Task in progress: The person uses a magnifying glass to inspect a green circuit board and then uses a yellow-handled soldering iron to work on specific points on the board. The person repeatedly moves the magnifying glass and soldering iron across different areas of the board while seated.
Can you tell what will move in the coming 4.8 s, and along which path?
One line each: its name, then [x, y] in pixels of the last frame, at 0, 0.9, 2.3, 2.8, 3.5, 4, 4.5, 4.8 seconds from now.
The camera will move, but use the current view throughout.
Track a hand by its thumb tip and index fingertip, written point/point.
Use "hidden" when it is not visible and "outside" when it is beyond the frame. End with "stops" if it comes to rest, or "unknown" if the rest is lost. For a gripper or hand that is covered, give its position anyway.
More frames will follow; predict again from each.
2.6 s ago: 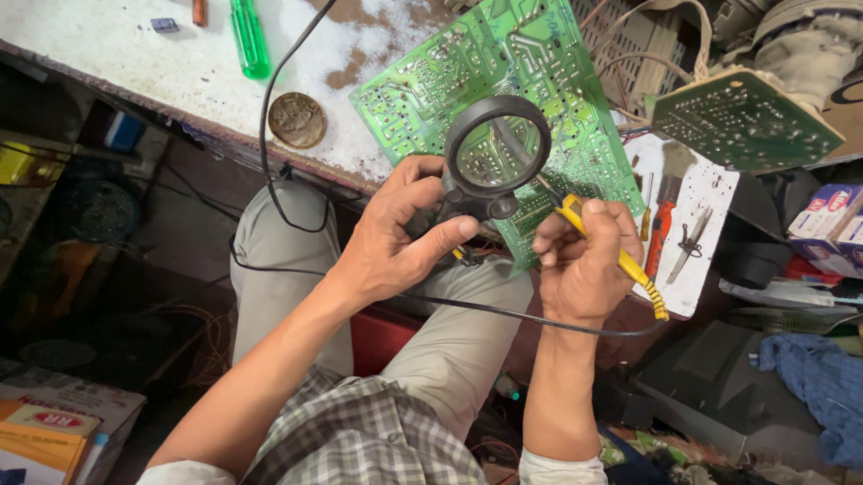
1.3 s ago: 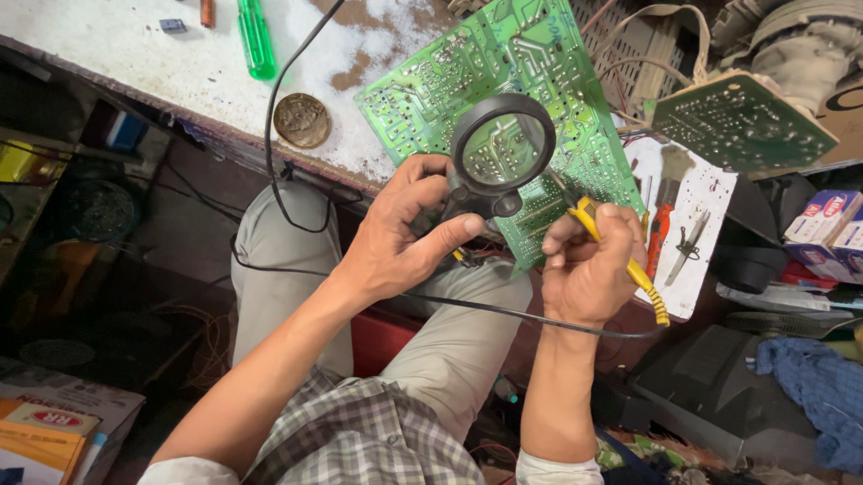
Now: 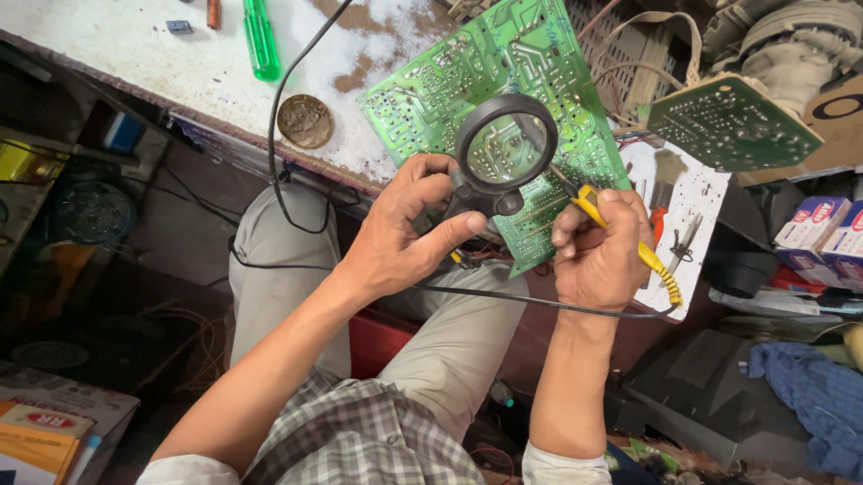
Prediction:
black magnifying glass: [500, 164] [501, 166] [472, 149] [473, 145] [479, 147] [481, 154] stops
yellow-handled soldering iron: [588, 203] [588, 202] [598, 209] [594, 212] [588, 210] [586, 210] [563, 202] [560, 200]
left hand: [479, 225]/[461, 205] [479, 225]/[463, 202] [463, 210]/[447, 194] [461, 208]/[452, 189] [466, 209]/[448, 193] [468, 214]/[455, 192] stops
right hand: [613, 196]/[601, 203] [614, 198]/[601, 203] [625, 206]/[615, 208] [621, 209]/[610, 208] [615, 206]/[601, 210] [612, 207]/[602, 208] [589, 195]/[578, 205] [585, 192]/[573, 203]

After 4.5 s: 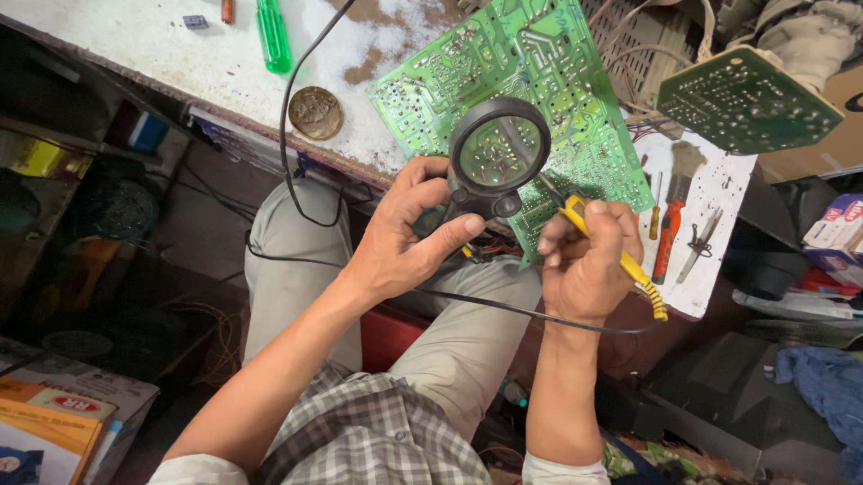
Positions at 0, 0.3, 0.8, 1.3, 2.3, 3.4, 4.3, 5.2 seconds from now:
black magnifying glass: [494, 168] [495, 169] [495, 169] [494, 170] [507, 182] [507, 185] [486, 191] [486, 186]
yellow-handled soldering iron: [576, 213] [573, 210] [570, 211] [572, 212] [605, 242] [606, 244] [607, 247] [558, 226]
left hand: [479, 228]/[474, 205] [479, 228]/[471, 203] [479, 229]/[470, 206] [477, 231]/[473, 204] [487, 238]/[464, 217] [489, 240]/[477, 218] [472, 242]/[466, 219] [470, 240]/[461, 218]
right hand: [603, 206]/[591, 216] [598, 203]/[585, 214] [595, 203]/[583, 214] [599, 207]/[586, 213] [631, 241]/[618, 244] [633, 243]/[616, 250] [632, 247]/[618, 256] [581, 220]/[569, 230]

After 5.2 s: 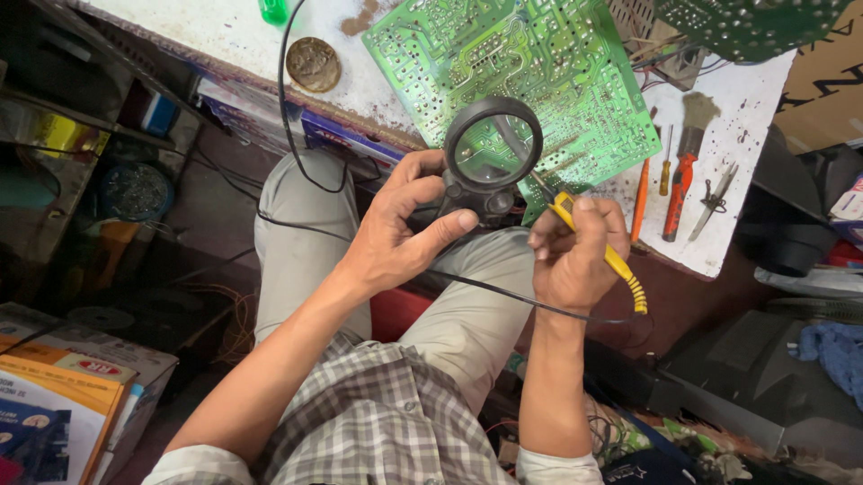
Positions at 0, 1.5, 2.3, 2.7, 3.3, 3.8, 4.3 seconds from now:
black magnifying glass: [488, 167] [487, 166] [485, 164] [485, 164] [491, 165] [437, 150] [301, 109]
yellow-handled soldering iron: [565, 209] [562, 207] [575, 212] [570, 212] [585, 221] [781, 282] [719, 196]
left hand: [471, 223]/[462, 200] [471, 223]/[461, 203] [470, 221]/[468, 195] [468, 221]/[466, 194] [472, 222]/[465, 194] [441, 201]/[445, 187] [353, 180]/[335, 168]
right hand: [589, 203]/[577, 213] [589, 203]/[575, 209] [601, 208]/[587, 215] [593, 209]/[585, 214] [612, 221]/[602, 224] [774, 253]/[777, 246] [694, 176]/[712, 169]

